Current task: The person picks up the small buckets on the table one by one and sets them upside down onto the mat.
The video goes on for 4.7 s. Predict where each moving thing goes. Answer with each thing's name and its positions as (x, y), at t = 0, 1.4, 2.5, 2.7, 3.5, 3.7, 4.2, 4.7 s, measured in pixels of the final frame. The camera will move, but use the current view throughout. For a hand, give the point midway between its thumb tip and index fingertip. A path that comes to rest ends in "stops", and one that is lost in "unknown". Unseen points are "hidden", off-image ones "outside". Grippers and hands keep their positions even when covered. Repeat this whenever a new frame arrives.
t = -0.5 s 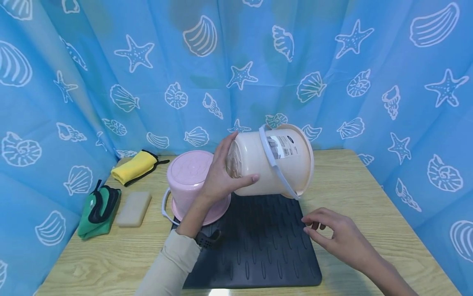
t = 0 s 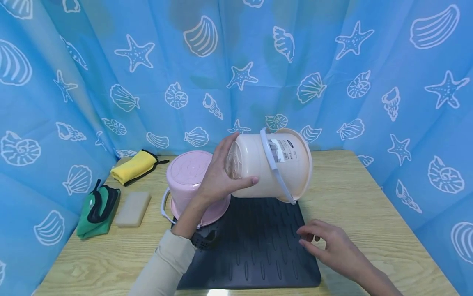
cream plastic bucket with white handle: (269, 165) (269, 167) (267, 169) (266, 171) (266, 179) stops
left hand: (250, 154) (258, 152) (264, 151) (265, 152) (272, 159) stops
right hand: (299, 235) (291, 253) stops

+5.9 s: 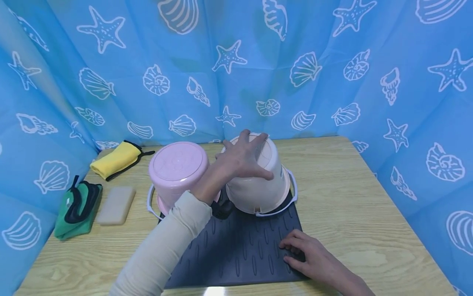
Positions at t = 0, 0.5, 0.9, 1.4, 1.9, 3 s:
left hand: (272, 154) (273, 154) (272, 155) (276, 155) (277, 156) (282, 158)

